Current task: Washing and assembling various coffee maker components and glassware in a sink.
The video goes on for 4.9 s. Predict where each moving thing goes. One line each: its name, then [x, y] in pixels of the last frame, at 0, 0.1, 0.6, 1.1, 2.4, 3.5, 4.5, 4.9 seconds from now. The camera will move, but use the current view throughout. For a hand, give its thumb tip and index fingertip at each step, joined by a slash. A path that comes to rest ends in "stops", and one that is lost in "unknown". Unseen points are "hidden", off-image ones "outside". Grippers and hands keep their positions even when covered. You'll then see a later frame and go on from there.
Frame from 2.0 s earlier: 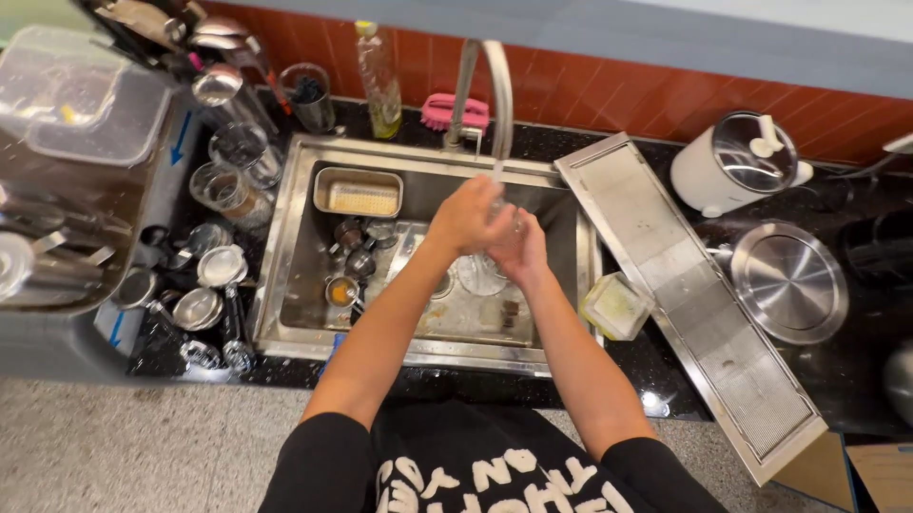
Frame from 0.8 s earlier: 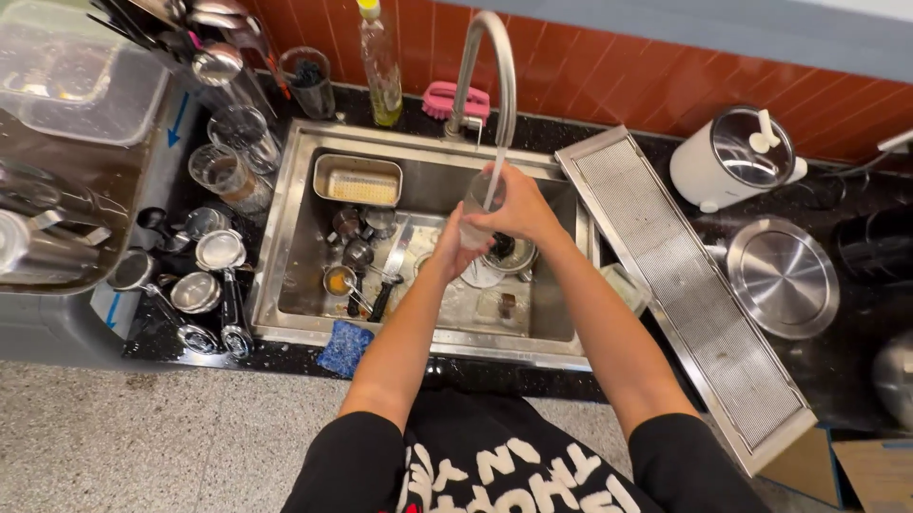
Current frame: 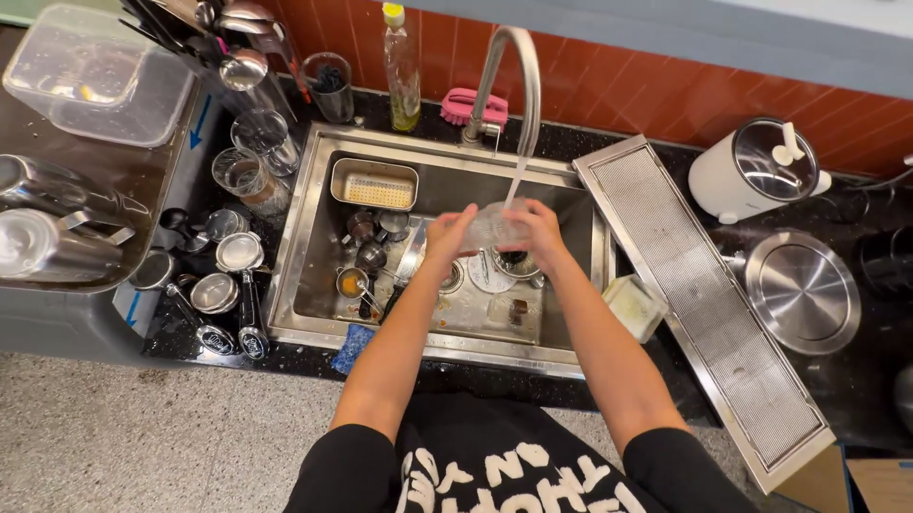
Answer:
clear drinking glass: [494, 228] [501, 220] [500, 213] [511, 209] [626, 250] outside hidden hidden
left hand: [474, 202]/[475, 214] [491, 198]/[472, 198] [470, 182]/[469, 181] [465, 213]/[474, 232] [674, 278]/[674, 226] outside [466, 307]/[451, 300] [417, 308]/[409, 306]
right hand: [507, 213]/[507, 205] [522, 209]/[504, 204] [526, 188]/[518, 189] [493, 211]/[526, 149] [569, 282]/[584, 246] outside [519, 300]/[518, 297] [506, 303]/[512, 296]

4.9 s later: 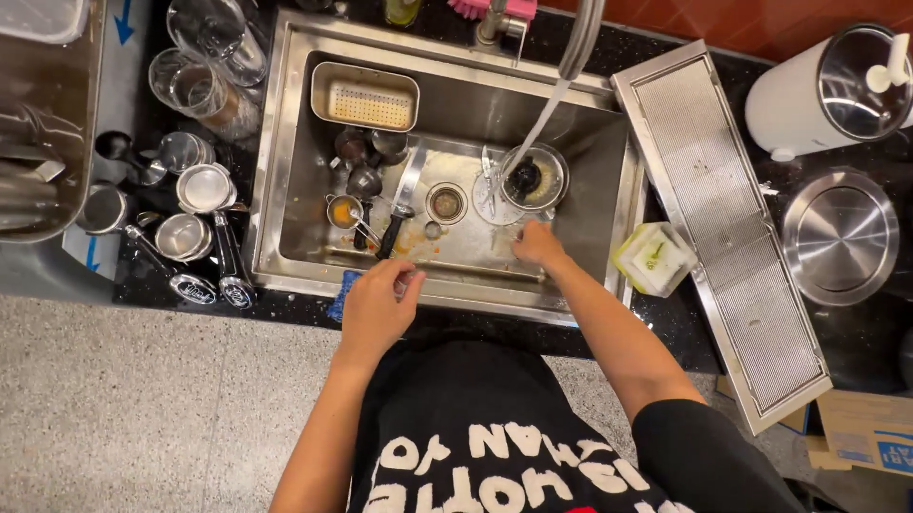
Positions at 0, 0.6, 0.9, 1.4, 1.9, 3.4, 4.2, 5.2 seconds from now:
blue sponge: [342, 295] [342, 295] [342, 295] [371, 277] [383, 246] [459, 207] [444, 218] [410, 204]
black juicer cone: [524, 177] [514, 176] [515, 180] [473, 221] [418, 233] [460, 181] [500, 168] [485, 200]
left hand: [423, 276]/[414, 272] [418, 281]/[412, 279] [408, 280]/[404, 278] [363, 298]/[355, 273] [371, 265]/[358, 253] [441, 234]/[426, 198] [442, 230]/[442, 217] [407, 215]/[420, 221]
right hand: [515, 245]/[522, 236] [510, 190]/[526, 154] [504, 189]/[522, 156] [462, 216]/[461, 207] [430, 202]/[403, 216] [484, 163]/[457, 169] [528, 148]/[493, 141] [510, 194]/[479, 175]

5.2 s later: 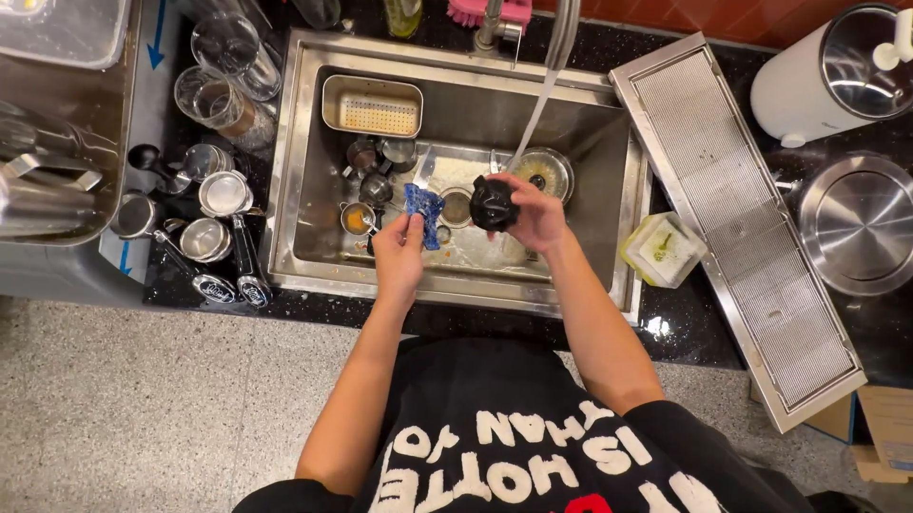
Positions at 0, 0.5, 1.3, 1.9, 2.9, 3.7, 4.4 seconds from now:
blue sponge: [422, 212] [458, 230] [561, 265] [468, 261] [426, 259] [402, 249] [511, 218]
black juicer cone: [494, 204] [523, 249] [643, 335] [649, 330] stops
slotted metal juicer strainer: [539, 178] [539, 178] [539, 178] [539, 195] [523, 199] [485, 217] [470, 218]
clear juicer bowl with spout: [542, 180] [542, 180] [542, 180] [541, 195] [521, 196] [484, 218] [470, 219]
left hand: [418, 219]/[430, 225] [452, 231]/[463, 235] [557, 263]/[560, 273] [453, 254]/[471, 255] [411, 255]/[432, 255] [388, 248]/[405, 246] [505, 236]/[505, 221]
right hand: [518, 196]/[487, 179] [541, 232]/[527, 224] [627, 341]/[689, 317] [559, 227]/[566, 225] [549, 208]/[551, 202] [516, 220]/[516, 191] [518, 238]/[524, 207]

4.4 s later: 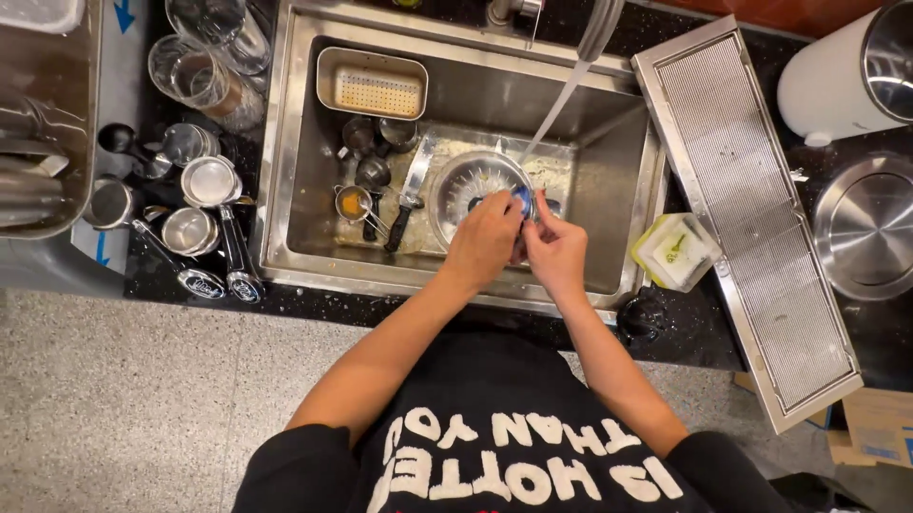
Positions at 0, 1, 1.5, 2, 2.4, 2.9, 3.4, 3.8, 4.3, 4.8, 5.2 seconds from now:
blue sponge: [522, 201] [517, 228] [445, 174] [409, 214] [401, 226] [423, 228] [433, 231] [346, 281] [359, 288] stops
slotted metal juicer strainer: [478, 198] [497, 188] [537, 145] [547, 129] [519, 165] [573, 134] [526, 191] [435, 205] [477, 202] [487, 209] [486, 223]
clear juicer bowl with spout: [478, 200] [497, 186] [539, 145] [549, 128] [520, 165] [572, 133] [527, 193] [435, 205] [478, 206] [491, 212] [489, 226]
left hand: [515, 219]/[516, 204] [511, 240]/[516, 229] [444, 190]/[440, 172] [412, 219]/[411, 202] [406, 230]/[403, 213] [429, 230]/[423, 220] [429, 236]/[431, 221] [366, 306]/[355, 283] [470, 225]/[470, 194] [500, 225]/[504, 200] [505, 240]/[512, 218]
right hand: [527, 220]/[535, 188] [537, 224]/[553, 187] [569, 181]/[579, 157] [575, 169]/[586, 146] [555, 190]/[565, 167] [590, 176]/[607, 140] [557, 200]/[565, 176] [466, 212]/[466, 188] [512, 222]/[520, 189] [547, 220]/[554, 199] [554, 223]/[556, 208]

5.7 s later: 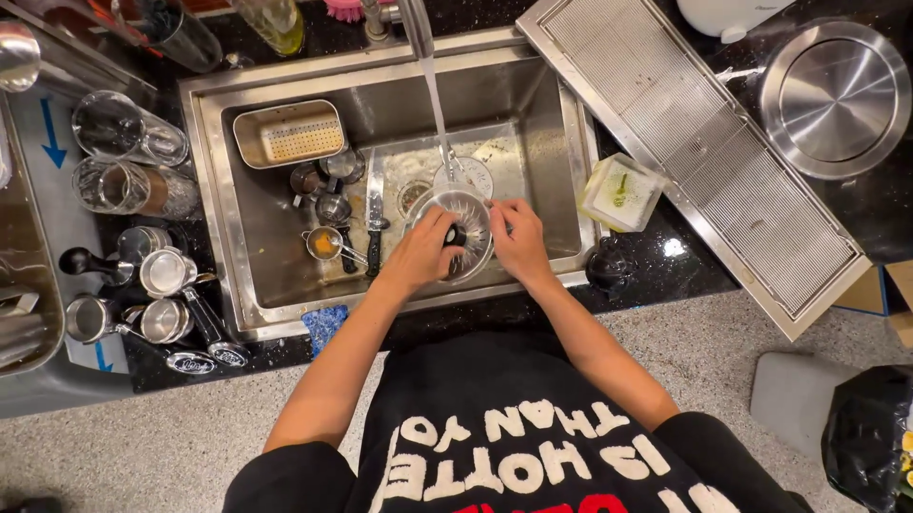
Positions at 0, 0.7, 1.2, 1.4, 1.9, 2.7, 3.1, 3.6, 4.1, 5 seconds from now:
slotted metal juicer strainer: [451, 235] [443, 226] [453, 224] [455, 227] [456, 235] [459, 228] [453, 222] [453, 223] [436, 214] [435, 235]
clear juicer bowl with spout: [452, 238] [444, 228] [457, 225] [464, 225] [458, 231] [464, 224] [460, 217] [463, 220] [442, 216] [444, 234]
left hand: [459, 251]/[457, 219] [437, 242]/[445, 219] [468, 219]/[447, 214] [466, 217]/[454, 215] [474, 233]/[475, 229] [461, 220]/[456, 231] [452, 231]/[447, 227] [450, 205]/[455, 222] [434, 197]/[441, 218] [445, 255]/[427, 222]
right hand: [493, 211]/[489, 201] [487, 212]/[481, 195] [477, 218]/[478, 203] [481, 217]/[491, 195] [472, 196]/[463, 182] [458, 245]/[463, 200] [452, 246]/[466, 196] [461, 244]/[473, 188] [457, 234]/[474, 190] [495, 208]/[453, 205]

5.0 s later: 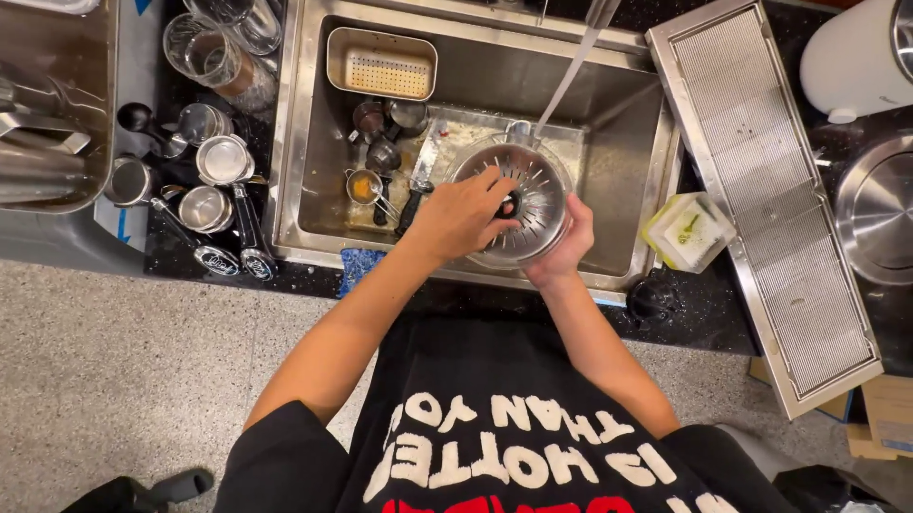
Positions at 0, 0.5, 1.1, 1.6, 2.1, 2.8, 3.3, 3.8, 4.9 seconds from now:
slotted metal juicer strainer: [508, 204] [472, 178] [577, 154] [650, 129] [521, 109] [524, 143] [525, 145] [530, 160] [785, 106]
clear juicer bowl with spout: [514, 207] [542, 201] [668, 231] [740, 250] [697, 234] [665, 226] [657, 221] [650, 213] [719, 232]
left hand: [516, 227]/[510, 188] [490, 199]/[480, 164] [551, 174]/[556, 139] [622, 123]/[634, 116] [509, 98]/[518, 91] [508, 138]/[521, 135] [524, 156]/[532, 129] [518, 157]/[528, 154] [674, 141]/[676, 129]
right hand: [576, 197]/[532, 180] [610, 185]/[567, 172] [748, 259]/[694, 219] [820, 295]/[771, 243] [775, 270]/[717, 227] [742, 254]/[680, 217] [734, 247]/[673, 215] [722, 240]/[662, 209] [788, 279]/[748, 236]

